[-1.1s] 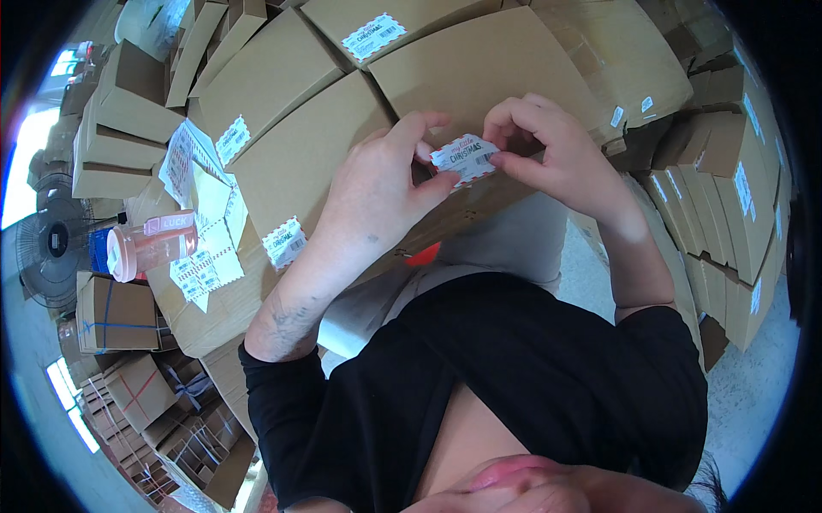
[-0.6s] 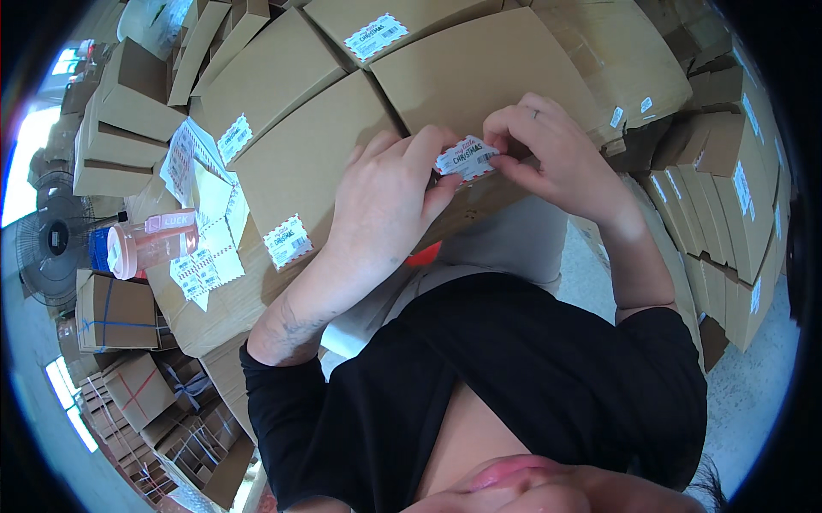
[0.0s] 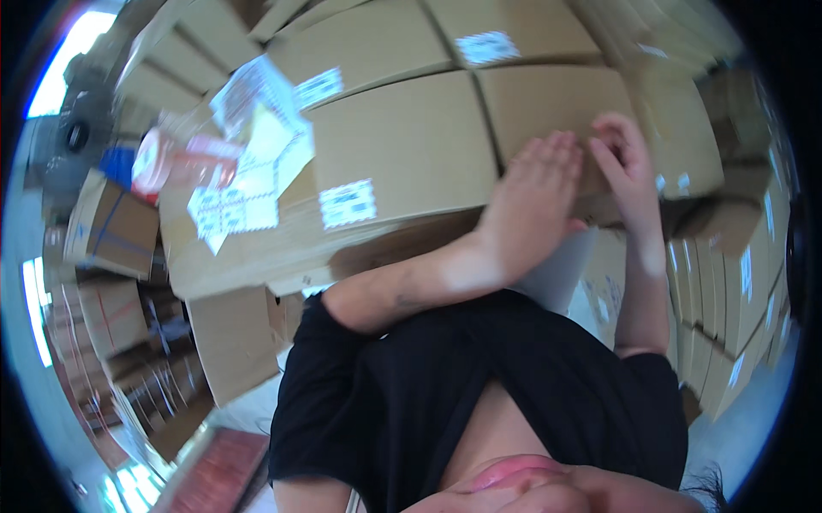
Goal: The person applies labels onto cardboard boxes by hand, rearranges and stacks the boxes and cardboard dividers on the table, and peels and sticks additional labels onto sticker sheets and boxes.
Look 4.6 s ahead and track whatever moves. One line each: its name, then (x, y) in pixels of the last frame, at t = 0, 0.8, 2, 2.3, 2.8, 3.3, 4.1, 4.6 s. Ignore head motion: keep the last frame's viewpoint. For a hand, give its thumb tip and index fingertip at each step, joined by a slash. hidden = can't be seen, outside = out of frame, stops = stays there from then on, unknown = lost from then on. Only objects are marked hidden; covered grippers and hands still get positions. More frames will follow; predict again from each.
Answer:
Christmas label with striped border: (516, 124) (489, 48) stops
pink lidded bottle with strap: (184, 163) (184, 163) (181, 175) (165, 202) (160, 206) stops
yellow-backed sheet of small stickers: (263, 144) (263, 144) (263, 144) (263, 144) (263, 144) (249, 155) (248, 150) (242, 153)
left hand: (573, 218)/(569, 151) (277, 196)/(253, 177) (200, 170)/(167, 165) (176, 188)/(145, 197) (175, 220)/(160, 221) (263, 188)/(283, 160) (257, 150)/(257, 128) (255, 150)/(256, 127)
right hand: (593, 142)/(595, 124) (280, 150)/(253, 118) (270, 151)/(257, 134) (269, 150)/(255, 131) (272, 158)/(237, 122) (240, 145)/(226, 129) (243, 131)/(239, 126) (238, 132)/(236, 130)

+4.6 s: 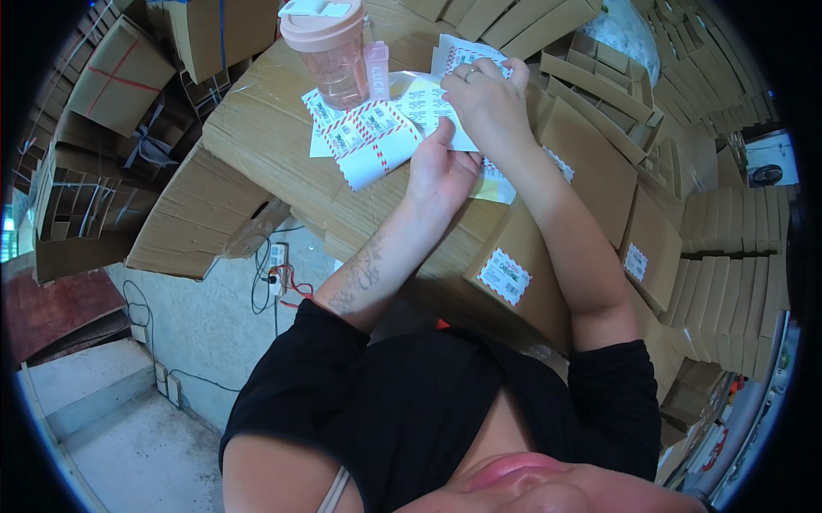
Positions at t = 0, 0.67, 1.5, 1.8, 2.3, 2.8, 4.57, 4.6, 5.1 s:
yellow-backed sheet of small stickers: (429, 108) (423, 108) (421, 112) (438, 110) (458, 111) (462, 112) (453, 116) stops
small white sticker: hidden hidden hidden (446, 41) (577, 87) (600, 125) (635, 188) (629, 193) (557, 246)
small white sticker: hidden hidden hidden hidden (574, 123) (589, 159) (597, 221) (595, 228) (533, 290)
small white sticker: hidden hidden hidden hidden (571, 136) (583, 176) (586, 185) stops
small white sticker: hidden hidden hidden (444, 98) (562, 144) (576, 185) (597, 240) (593, 249) (542, 323)
left hand: (436, 117)/(455, 102) (456, 120)/(462, 107) (469, 123)/(468, 109) (475, 123)/(473, 111) (480, 135)/(485, 126) (482, 141)/(488, 127) (501, 158)/(511, 160) (507, 164)/(516, 167) (531, 189)/(532, 187)
right hand: (452, 93)/(452, 90) (455, 104)/(442, 90) (456, 109)/(434, 81) (460, 90)/(450, 54) (573, 152)/(578, 91) (587, 185)/(604, 129) (604, 232)/(636, 193) (600, 240)/(630, 200) (541, 296)/(559, 254)

